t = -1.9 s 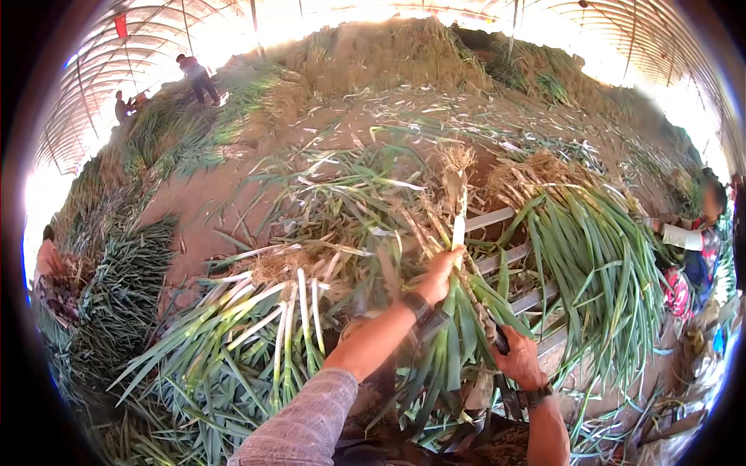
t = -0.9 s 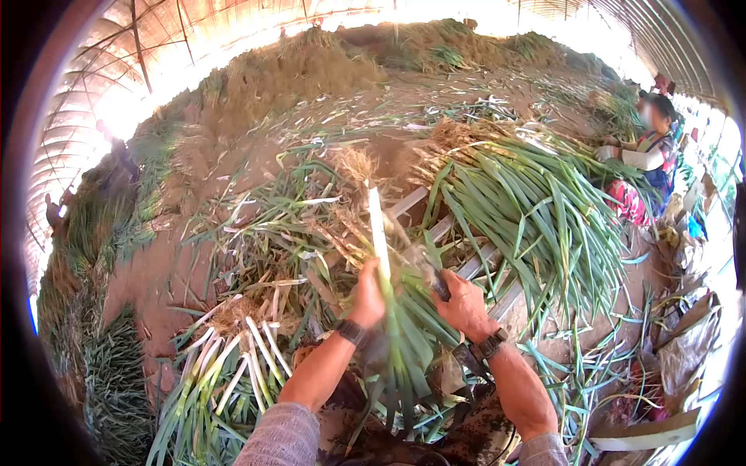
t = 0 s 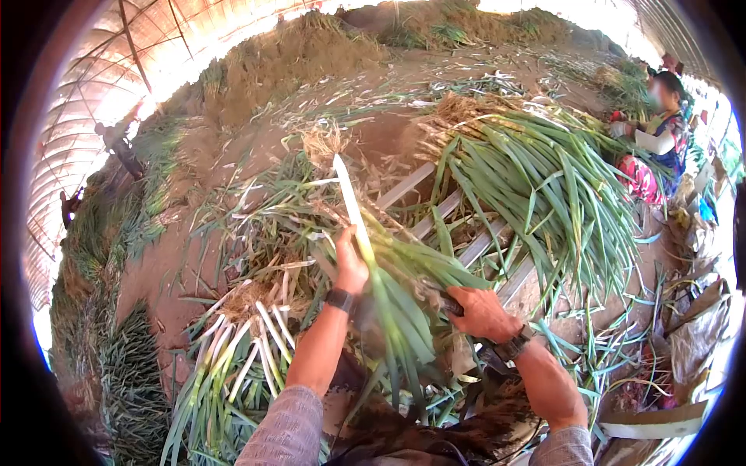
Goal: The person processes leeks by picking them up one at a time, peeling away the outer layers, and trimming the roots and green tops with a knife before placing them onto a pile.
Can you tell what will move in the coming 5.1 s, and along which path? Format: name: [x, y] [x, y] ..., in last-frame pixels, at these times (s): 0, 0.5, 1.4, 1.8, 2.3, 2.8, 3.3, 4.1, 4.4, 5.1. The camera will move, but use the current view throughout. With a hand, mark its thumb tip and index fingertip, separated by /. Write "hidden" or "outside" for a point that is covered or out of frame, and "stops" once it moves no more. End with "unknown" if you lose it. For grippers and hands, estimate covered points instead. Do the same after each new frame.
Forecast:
black-handled peeling tool: [436, 297] [435, 316] [439, 322] [443, 317] [446, 315] [449, 307] [448, 306] [515, 228] [461, 282] hidden
thick leek with bushy roots: [369, 259] [376, 265] [377, 263] [383, 261] [382, 256] [391, 255] [396, 255] [414, 266] [414, 253] [412, 252]
left hand: [352, 222]/[356, 222] [357, 219]/[359, 220] [359, 215]/[365, 216] [375, 225]/[378, 227] [383, 234]/[384, 236] [362, 230]/[384, 235] [369, 236]/[386, 238] [416, 267]/[418, 264] [405, 243]/[413, 246] [412, 251]/[415, 246]
right hand: [450, 308]/[451, 289] [450, 329]/[451, 312] [454, 336]/[455, 318] [455, 331]/[458, 316] [459, 327]/[462, 311] [460, 322]/[466, 310] [458, 322]/[464, 308] [498, 262]/[498, 264] [470, 300]/[472, 282] unknown

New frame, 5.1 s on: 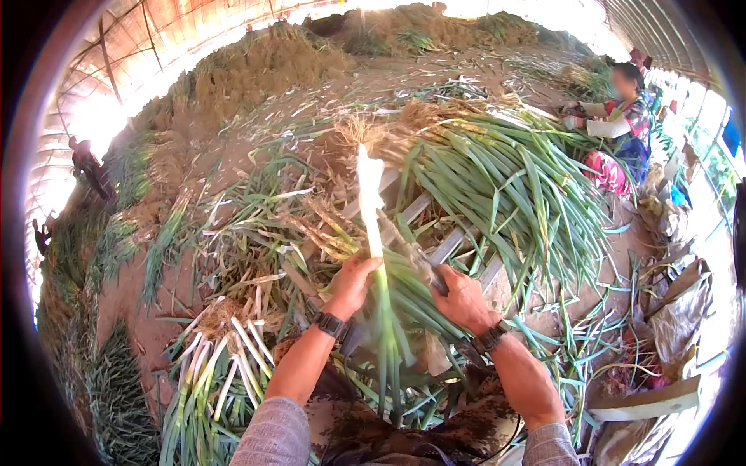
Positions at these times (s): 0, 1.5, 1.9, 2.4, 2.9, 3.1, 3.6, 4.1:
black-handled peeling tool: hidden [458, 242] [541, 239] [451, 280] [460, 308] [442, 304] [443, 290] [470, 333]
thick leek with bushy roots: [378, 259] [386, 295] [381, 276] [132, 196] hidden hidden hidden hidden
slender curved leek: hidden hidden hidden hidden hidden hidden [367, 257] [397, 298]
left hand: [378, 258]/[380, 253] [375, 269]/[396, 298] [381, 257]/[390, 285] [131, 186]/[147, 196] [287, 280]/[287, 281] [337, 256]/[333, 256] [355, 246]/[357, 249] [388, 281]/[396, 284]

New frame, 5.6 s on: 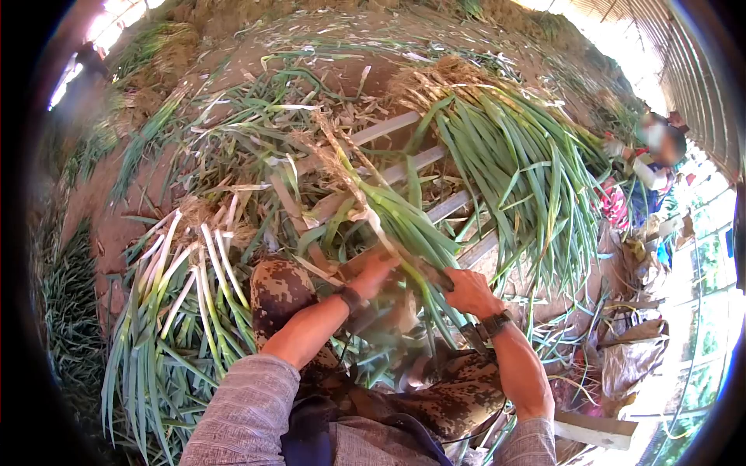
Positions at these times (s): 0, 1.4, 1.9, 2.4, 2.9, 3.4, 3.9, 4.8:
black-handled peeling tool: [431, 274] [433, 271] [435, 281] [446, 277] [438, 253] [419, 231] [432, 236] [444, 289]
slender curved leek: [396, 254] [388, 254] [367, 237] [356, 222] [380, 227] [392, 235] [398, 241] [354, 208]
left hand: [398, 256]/[401, 254] [389, 253]/[395, 251] [348, 221]/[357, 221] [349, 179]/[354, 180] [376, 203]/[380, 204] [396, 237]/[405, 221] [402, 253]/[414, 237] [344, 172]/[344, 167]
right hand: [448, 287]/[448, 274] [447, 286]/[446, 270] [451, 301]/[447, 285] [454, 296]/[453, 277] [446, 271]/[449, 249] [426, 249]/[434, 225] [438, 254]/[443, 232] [460, 302]/[458, 286]

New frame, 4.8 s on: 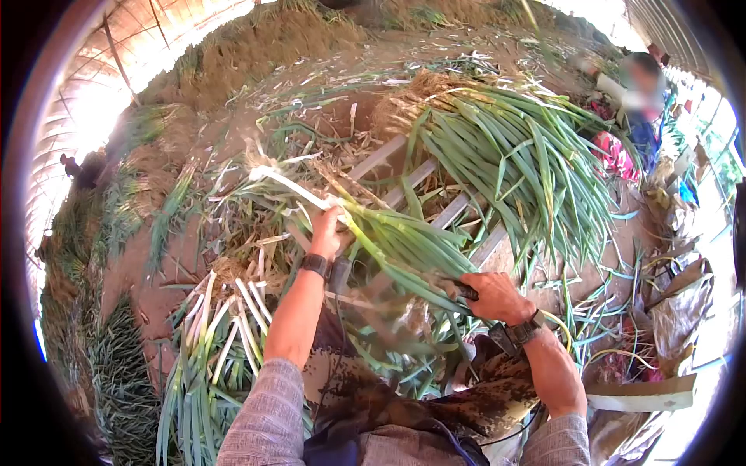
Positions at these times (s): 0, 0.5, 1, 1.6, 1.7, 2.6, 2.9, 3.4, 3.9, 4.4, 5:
black-handled peeling tool: [451, 287] [433, 284] [436, 285] [435, 270] [437, 265] [463, 280] [462, 300] [454, 261] [453, 257] [427, 250] [429, 243]
slender curved leek: [359, 234] [351, 234] [356, 237] [367, 234] [374, 235] [268, 140] [643, 100] hidden hidden hidden hidden
left hand: [342, 206]/[341, 202] [333, 205]/[330, 204] [340, 207]/[336, 204] [357, 207]/[359, 207] [361, 206]/[364, 206] [262, 107]/[242, 77] [674, 121]/[667, 66] [554, 356]/[562, 348] [557, 381]/[564, 365] [543, 365]/[543, 353] [369, 209]/[363, 212]
right hand: [469, 295]/[464, 280] [453, 294]/[450, 278] [454, 297]/[449, 278] [450, 286]/[447, 271] [451, 282]/[449, 267] [484, 296]/[480, 285] [491, 313]/[484, 305] [478, 279]/[472, 270] [464, 266]/[463, 257] [442, 262]/[438, 249] [445, 254]/[446, 246]

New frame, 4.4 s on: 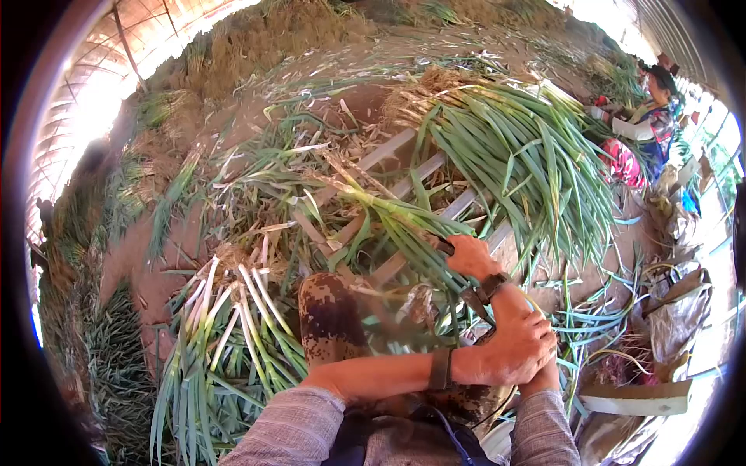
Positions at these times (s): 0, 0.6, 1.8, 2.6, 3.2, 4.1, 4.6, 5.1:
black-handled peeling tool: [435, 241] [436, 235] [494, 280] [465, 267] [472, 271] [474, 271] [475, 265] [468, 262]
long leek with dry skin: hidden [380, 207] [418, 245] [422, 251] [416, 247] [402, 229] [396, 220] [388, 225]
left hand: [547, 357]/[547, 346] [378, 199]/[371, 202] [414, 245]/[422, 243] [431, 261]/[435, 259] [417, 252]/[410, 258] [409, 227]/[403, 237] [393, 202]/[392, 203] [370, 197]/[369, 194]
right hand: [449, 254]/[445, 241] [452, 247]/[453, 239] [506, 296]/[508, 286] [480, 278]/[481, 270] [487, 286]/[486, 275] [496, 290]/[497, 281] [491, 279]/[490, 269] [476, 272]/[476, 261]

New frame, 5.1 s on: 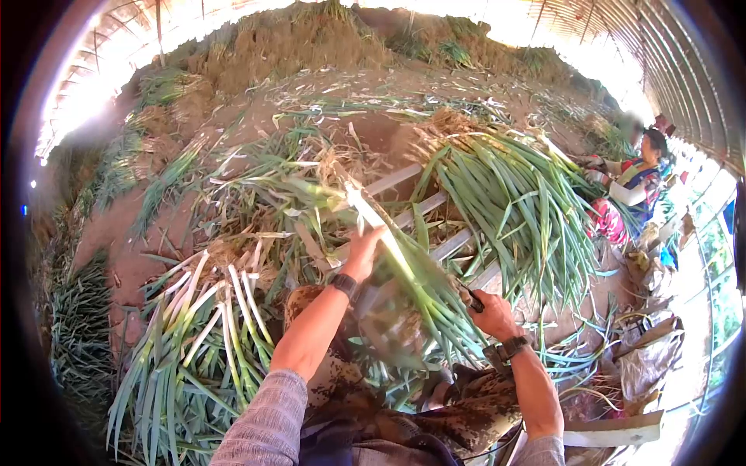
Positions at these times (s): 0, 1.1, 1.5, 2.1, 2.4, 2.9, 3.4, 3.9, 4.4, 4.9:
black-handled peeling tool: [464, 294] [437, 262] [432, 262] [463, 302] [462, 307] [452, 275] [433, 257] [445, 258] [432, 274] [435, 279]
long leek with dry skin: [394, 250] [411, 249] [408, 264] [378, 243] [379, 249] [412, 252] [419, 261] [414, 271] [408, 272] [389, 260]
left hand: [382, 222]/[380, 219] [416, 240]/[419, 238] [409, 244]/[407, 241] [362, 206]/[358, 208] [363, 205]/[361, 208] [407, 230]/[410, 232] [418, 243]/[426, 246] [408, 252]/[415, 255] [407, 257]/[417, 264] [384, 239]/[390, 245]
right hand: [471, 303]/[471, 293] [447, 273]/[449, 256] [444, 270]/[445, 258] [475, 308]/[478, 304] [477, 312]/[476, 307] [461, 287]/[461, 270] [442, 269]/[445, 254] [452, 273]/[453, 257] [439, 284]/[442, 268] [443, 291]/[441, 275]

